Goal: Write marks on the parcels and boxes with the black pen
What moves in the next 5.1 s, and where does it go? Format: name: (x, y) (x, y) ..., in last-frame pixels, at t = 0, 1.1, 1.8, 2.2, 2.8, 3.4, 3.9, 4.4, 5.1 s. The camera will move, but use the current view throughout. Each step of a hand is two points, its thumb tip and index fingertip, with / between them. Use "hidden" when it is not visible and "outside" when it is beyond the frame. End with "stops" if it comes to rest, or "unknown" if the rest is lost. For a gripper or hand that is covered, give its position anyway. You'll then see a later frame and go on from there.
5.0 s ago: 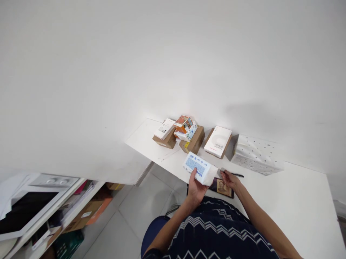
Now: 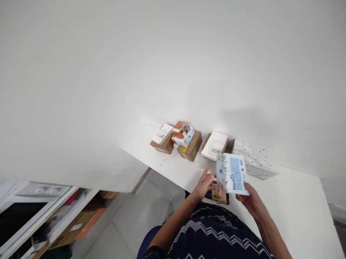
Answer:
blue and white tissue pack: (231, 173) (258, 150) stops
flat white box: (215, 145) (213, 148) (203, 170) (203, 169) (197, 173) (197, 177) (197, 173) (198, 169) (197, 168)
left hand: (214, 175)/(211, 167) (204, 152)/(201, 150) (183, 167)/(188, 164) (180, 164)/(184, 177) (176, 165)/(183, 163) (173, 167)/(183, 167) (172, 166)/(185, 168) (173, 165)/(185, 166) (191, 171)/(177, 158)
right hand: (242, 181)/(237, 180) (220, 183)/(221, 181) (215, 172)/(218, 159) (218, 172)/(218, 168) (218, 173)/(211, 172) (215, 177)/(211, 169) (213, 180)/(211, 171) (215, 175)/(216, 165) (211, 173)/(206, 177)

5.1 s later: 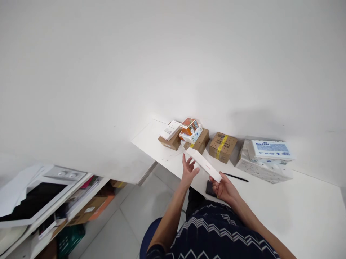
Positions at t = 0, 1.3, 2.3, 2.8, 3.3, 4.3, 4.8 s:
black pen: (236, 177) (234, 179) (219, 211) (252, 177) (231, 190) (230, 185) (238, 179)
flat white box: (204, 165) (203, 161) (212, 168) (212, 171) (214, 171) (212, 172) (209, 169)
left hand: (198, 167)/(184, 153) (206, 171)/(199, 159) (213, 180)/(207, 166) (214, 182)/(208, 168) (218, 184)/(207, 168) (219, 185)/(207, 166) (214, 181)/(203, 166)
right hand: (218, 171)/(213, 175) (237, 181)/(233, 178) (221, 200)/(218, 201) (242, 177)/(235, 174) (216, 175)/(215, 172) (216, 173)/(215, 175) (226, 169)/(227, 171)

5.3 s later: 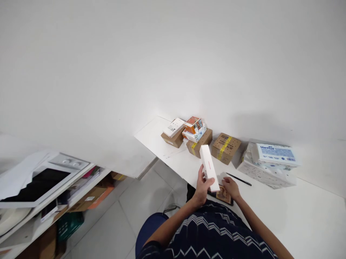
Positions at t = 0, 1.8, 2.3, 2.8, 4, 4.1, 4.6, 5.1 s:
smartphone with picture case: (221, 194) (219, 186) (219, 185) (226, 181) (229, 187) stops
flat white box: (209, 168) hidden hidden (206, 167) (213, 163) (217, 161) (285, 154) (289, 155)
right hand: (222, 177)/(222, 175) (221, 176)/(206, 178) (221, 176)/(206, 179) (229, 174)/(215, 174) (215, 186)/(216, 174) (218, 182)/(220, 173) (261, 163)/(262, 162) (261, 155)/(254, 158)

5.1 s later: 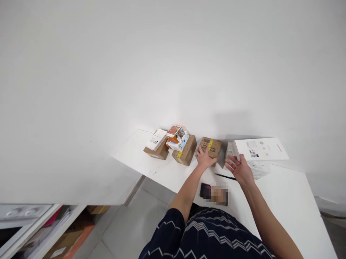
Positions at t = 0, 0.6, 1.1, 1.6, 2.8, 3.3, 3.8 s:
dotted cardboard box with yellow tape: (209, 151) (210, 162) (205, 170) (204, 168) (204, 170) (208, 177) (203, 180)
left hand: (219, 159)/(208, 146) (195, 163)/(192, 159) (178, 168)/(193, 171) (175, 168)/(184, 165) (179, 169)/(187, 165) (190, 176)/(192, 166) (187, 176)/(183, 160)
right hand: (240, 154)/(235, 157) (243, 154)/(234, 164) (224, 172)/(220, 163) (225, 173)/(214, 173) (225, 174)/(219, 166) (227, 172)/(214, 172) (223, 174)/(214, 182)

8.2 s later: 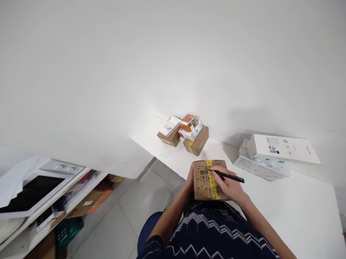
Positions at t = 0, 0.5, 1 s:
black pen: (226, 176) (249, 166) (231, 174)
right hand: (214, 172)/(210, 170) (234, 161)/(230, 164) (234, 178)/(235, 179)

